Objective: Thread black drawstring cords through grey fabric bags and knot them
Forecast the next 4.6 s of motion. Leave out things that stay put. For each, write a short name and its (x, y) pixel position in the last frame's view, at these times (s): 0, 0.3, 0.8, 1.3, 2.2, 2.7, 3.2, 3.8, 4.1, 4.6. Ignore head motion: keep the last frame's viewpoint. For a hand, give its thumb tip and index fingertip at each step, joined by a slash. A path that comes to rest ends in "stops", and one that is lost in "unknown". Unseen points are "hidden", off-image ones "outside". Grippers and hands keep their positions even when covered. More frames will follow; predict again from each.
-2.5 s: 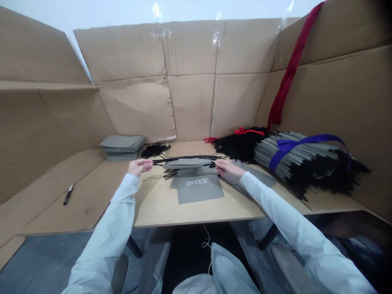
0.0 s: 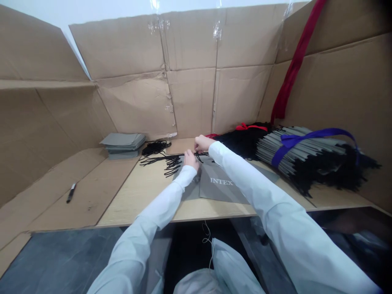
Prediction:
left hand: (195, 161)/(196, 154) (192, 169)/(200, 162) (199, 169)/(198, 169) (199, 168)/(198, 164) (195, 160)/(194, 162) (195, 170)/(193, 167) (192, 163)/(193, 166) (194, 168)/(194, 163) (195, 168)/(194, 164) (198, 167)/(194, 165)
right hand: (197, 151)/(196, 152) (197, 155)/(195, 156) (200, 156)/(197, 156) (200, 162)/(198, 161) (196, 162)/(194, 161) (196, 165)/(194, 165) (198, 165)/(195, 161) (198, 164)/(197, 160) stops

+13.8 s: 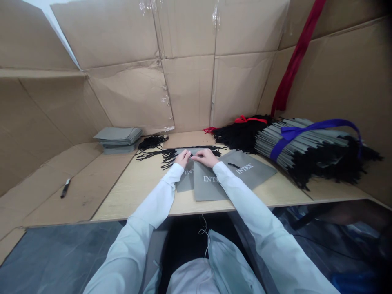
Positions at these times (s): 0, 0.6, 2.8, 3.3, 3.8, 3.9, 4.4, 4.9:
left hand: (191, 152)/(189, 159) (186, 147)/(187, 155) (184, 147)/(185, 158) (188, 150)/(187, 158) unknown
right hand: (192, 158)/(196, 161) (194, 156)/(195, 158) (188, 156)/(188, 156) (189, 157)/(189, 160) (190, 158)/(189, 161) (190, 158)/(189, 161) (192, 159)/(193, 162) (194, 156)/(195, 160)

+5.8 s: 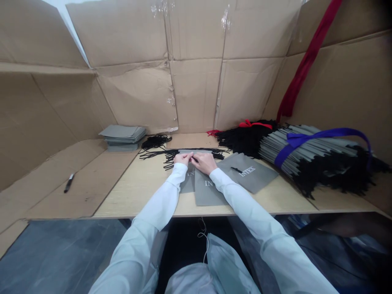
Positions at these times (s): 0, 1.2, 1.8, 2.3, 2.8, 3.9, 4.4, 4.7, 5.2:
grey INTEX bag with black drawstring: (213, 184) (212, 184) (211, 182) (211, 181) (213, 184) (228, 180) (218, 179) (217, 179) (214, 181)
left hand: (193, 153)/(192, 159) (189, 155)/(190, 156) (189, 153)/(190, 155) (189, 148)/(192, 152) (194, 167)/(195, 159) (194, 157)/(192, 150) (198, 151)/(196, 147) (197, 151)/(195, 147) (193, 147)/(191, 147)
right hand: (192, 159)/(194, 159) (190, 160)/(188, 158) (190, 159)/(190, 159) (192, 158)/(193, 155) (192, 163)/(193, 162) (205, 158)/(208, 159) (197, 154)/(196, 148) (197, 153)/(196, 153) (195, 154)/(195, 153)

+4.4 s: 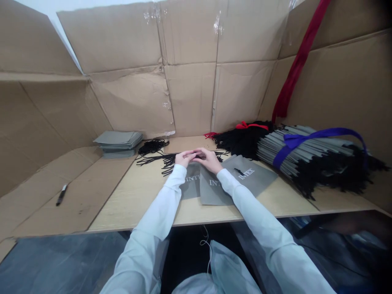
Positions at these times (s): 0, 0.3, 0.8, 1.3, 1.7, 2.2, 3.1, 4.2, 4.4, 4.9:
grey INTEX bag with black drawstring: (217, 183) (217, 184) (214, 186) (212, 187) (209, 191) (208, 191) (211, 188) (208, 187) stops
left hand: (197, 155)/(194, 152) (195, 155)/(193, 151) (191, 151)/(189, 151) (192, 154)/(192, 155) (172, 150)/(174, 150) (187, 160)/(188, 157) (192, 167)/(191, 163) (191, 161)/(189, 162) stops
right hand: (195, 159)/(194, 152) (195, 158)/(194, 157) (193, 159)/(194, 157) (191, 158)/(193, 160) (186, 164)/(188, 164) unknown

